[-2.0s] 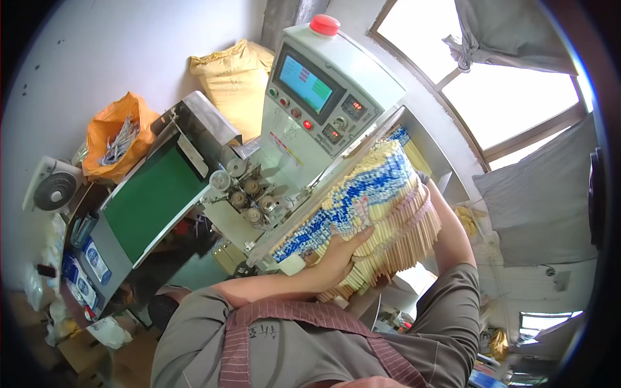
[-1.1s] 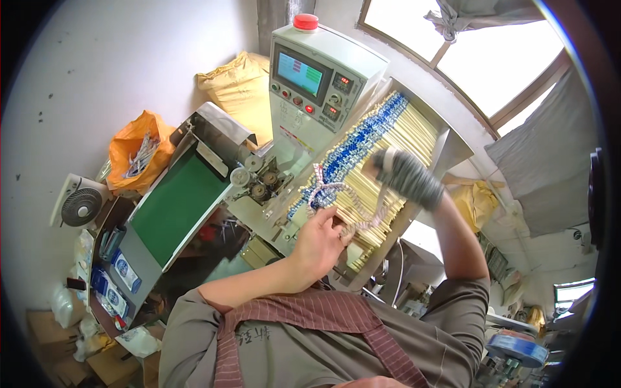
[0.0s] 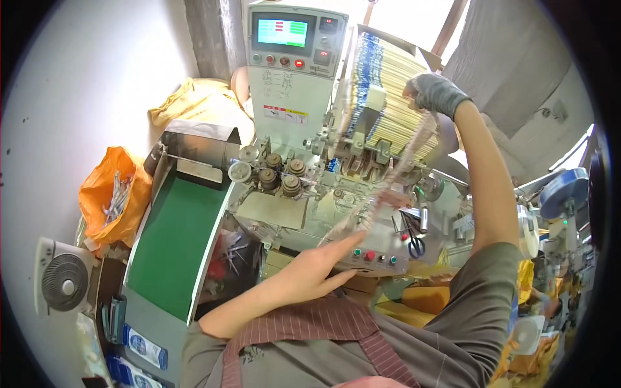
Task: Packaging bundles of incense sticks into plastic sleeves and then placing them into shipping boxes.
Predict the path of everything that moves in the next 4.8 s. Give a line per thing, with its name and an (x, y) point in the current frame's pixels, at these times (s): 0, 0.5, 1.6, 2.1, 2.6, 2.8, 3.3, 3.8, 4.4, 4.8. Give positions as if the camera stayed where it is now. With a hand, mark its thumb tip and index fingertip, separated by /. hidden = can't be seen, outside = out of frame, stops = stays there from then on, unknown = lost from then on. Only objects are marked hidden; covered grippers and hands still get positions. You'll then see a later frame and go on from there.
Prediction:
pink fabric strap loop: (393, 179) (277, 253) hidden hidden hidden hidden hidden hidden hidden hidden
left hand: (351, 273)/(363, 233) (219, 279)/(218, 273) (207, 285)/(206, 285) (198, 238)/(198, 235) (203, 270)/(203, 268) (204, 288)/(203, 288) (223, 288)/(220, 285) stops
right hand: (414, 101)/(409, 94) (343, 243)/(340, 240) (290, 236)/(294, 232) (299, 255)/(304, 246) (355, 258)/(363, 258) (358, 254)/(357, 259) (351, 261)/(359, 254) (347, 269)/(361, 253) stops

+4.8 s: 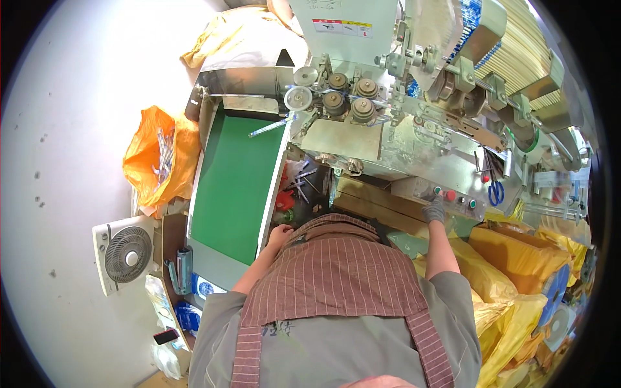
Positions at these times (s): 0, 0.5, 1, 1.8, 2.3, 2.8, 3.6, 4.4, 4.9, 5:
few loosely sealed stick wrappers: hidden (259, 129) (259, 129) (259, 129) (249, 168) (214, 168) (256, 175) (198, 249) (310, 233) (316, 231)
left hand: (293, 230)/(289, 227) (292, 231)/(289, 229) (288, 224)/(286, 224) (266, 175)/(260, 171) (252, 167)/(243, 169) (234, 165)/(233, 168) (249, 184)/(251, 182) (213, 234)/(224, 232) (327, 243)/(335, 239) (331, 243)/(339, 239)
right hand: (425, 207)/(441, 189) (427, 208)/(441, 190) (424, 213)/(439, 196) (408, 238)/(425, 226) (401, 235)/(415, 221) (399, 242)/(413, 229) (270, 190)/(266, 176) (358, 196)/(350, 198) (340, 244)/(336, 239) (337, 226)/(330, 218)

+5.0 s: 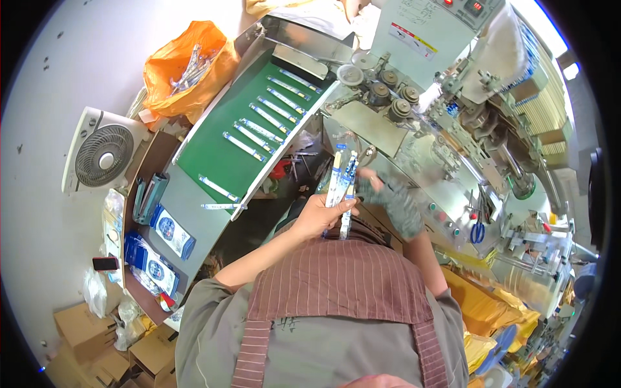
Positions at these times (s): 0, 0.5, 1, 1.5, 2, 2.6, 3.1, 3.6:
few loosely sealed stick wrappers: (341, 184) (343, 190) (336, 192) (331, 197) (317, 175) (301, 162) (335, 149) (354, 147)
few bare bamboo sticks: hidden (392, 148) (389, 180) (368, 197) (368, 194) (388, 188) (405, 184) (491, 137)
left hand: (350, 201)/(354, 203) (349, 195)/(359, 204) (340, 196)/(354, 207) (346, 215)/(346, 220) (335, 186)/(339, 189) (311, 163)/(321, 177) (350, 160)/(349, 153) (349, 166)/(351, 175)
right hand: (365, 185)/(356, 179) (420, 111)/(407, 110) (375, 128)/(374, 129) (336, 169)/(339, 162) (342, 159)/(345, 165) (409, 155)/(405, 141) (389, 149)/(383, 137) (538, 111)/(528, 101)

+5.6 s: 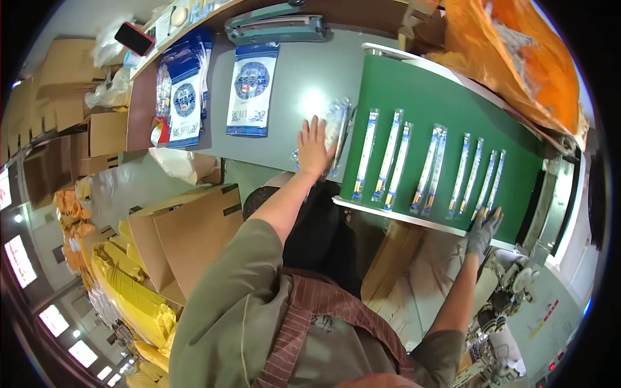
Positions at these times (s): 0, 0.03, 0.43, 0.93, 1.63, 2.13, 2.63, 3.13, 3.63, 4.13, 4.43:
bunch of wrapped stick pairs: (432, 170) (432, 170) (374, 125) (289, 114) (294, 116) (294, 116) (294, 116) (294, 116) (305, 118) (302, 112) (297, 111)
small handful of wrapped stick pairs: hidden hidden hidden (165, 94) (165, 94) (165, 94) (171, 76) (173, 92) (289, 91) hidden hidden
left hand: (328, 145)/(316, 118) (326, 138)/(312, 113) (292, 106)/(271, 93) (237, 190)/(239, 186) (238, 209)/(238, 206) (212, 160)/(217, 155) (170, 84)/(166, 82) (176, 111)/(179, 107) (287, 95)/(279, 80) (299, 100)/(281, 82) (293, 102)/(288, 90)
right hand: (475, 213)/(493, 208) (479, 205)/(496, 202) (358, 155)/(386, 136) (318, 138)/(333, 123) (344, 127)/(350, 119) (298, 161)/(309, 137) (315, 131)/(331, 115) (325, 132)/(337, 116) (324, 115)/(339, 101) (308, 105)/(328, 89) (295, 106)/(314, 94)

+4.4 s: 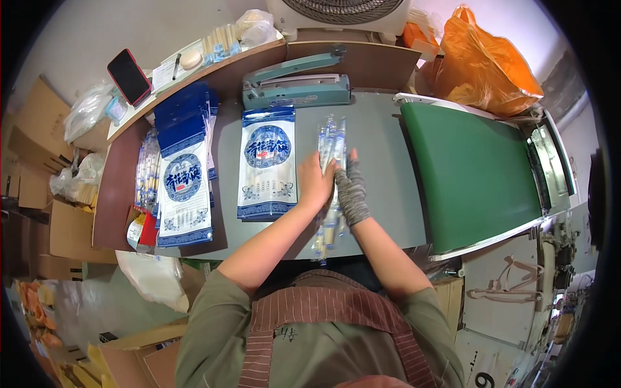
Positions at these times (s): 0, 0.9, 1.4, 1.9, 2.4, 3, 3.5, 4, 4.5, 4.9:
bunch of wrapped stick pairs: (332, 179) (328, 145) (303, 174) (299, 192) (340, 244) (322, 257) (298, 262) (309, 259) (334, 273) (345, 270)
blue and white printed plastic sleeve: (184, 186) (184, 186) (184, 186) (184, 186) (184, 186) (184, 186) (176, 183) (165, 182) (170, 182) (356, 175)
left hand: (331, 165)/(318, 155) (324, 199)/(294, 161) (325, 193)/(303, 155) (298, 213)/(305, 191) (334, 280)/(360, 255) (319, 278)/(334, 256) (175, 226)/(172, 223) (168, 212)/(166, 205) (188, 207)/(193, 195) (334, 218)/(336, 206)
right hand: (335, 170)/(350, 153) (320, 189)/(331, 154) (304, 207)/(332, 136) (303, 214)/(315, 154) (330, 210)/(326, 177) (316, 213)/(305, 205) (293, 211)/(290, 210) (309, 209)/(306, 208) (337, 222)/(331, 218) (328, 222)/(322, 218)

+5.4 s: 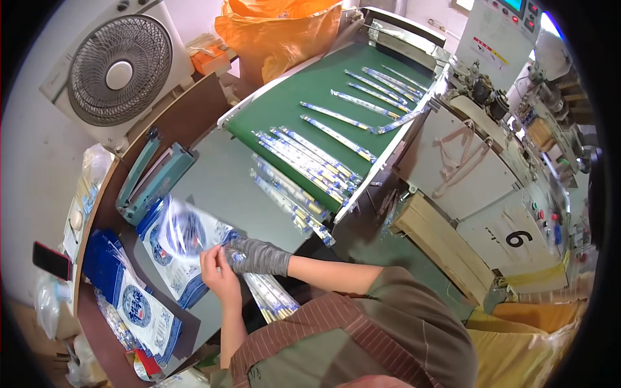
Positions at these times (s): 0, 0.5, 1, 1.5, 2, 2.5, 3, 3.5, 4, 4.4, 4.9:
bunch of wrapped stick pairs: (260, 286) (228, 288) (233, 272) (239, 257) (244, 243) stops
blue and white printed plastic sleeve: (194, 233) (217, 241) (203, 223) stops
strip of joined stick wrappers: (374, 128) (374, 128) (363, 149) (399, 156) (423, 184) (424, 177) hidden hidden hidden hidden hidden
single wrapped stick pair: hidden hidden hidden hidden (246, 137) (270, 153) hidden hidden hidden hidden hidden
second bunch of wrapped stick pairs: (303, 175) (303, 175) (303, 175) (303, 175) (303, 175) (303, 175) (303, 175) (279, 194) (255, 202) (273, 193) (262, 197)
few wrapped stick pairs: hidden hidden hidden hidden hidden hidden (111, 323) (111, 323) (102, 318) (128, 266) (252, 171)
left hand: (223, 254)/(222, 252) (223, 285)/(221, 281) (283, 243)/(273, 210) (355, 151)/(357, 139) (260, 131)/(261, 130) (274, 200)/(271, 199) (273, 242)/(262, 223) (142, 287)/(136, 282) (102, 324)/(105, 330) (149, 292)/(161, 291) (274, 165)/(256, 177)
right hand: (233, 268)/(236, 252) (365, 167)/(362, 155) (399, 166)/(392, 159) (412, 185)/(406, 189) (435, 166)/(429, 166) (399, 181)/(386, 186) (443, 136)/(448, 128) (335, 175)/(327, 140) (290, 183)/(287, 147) (296, 172)/(308, 146) (272, 181)/(274, 176)

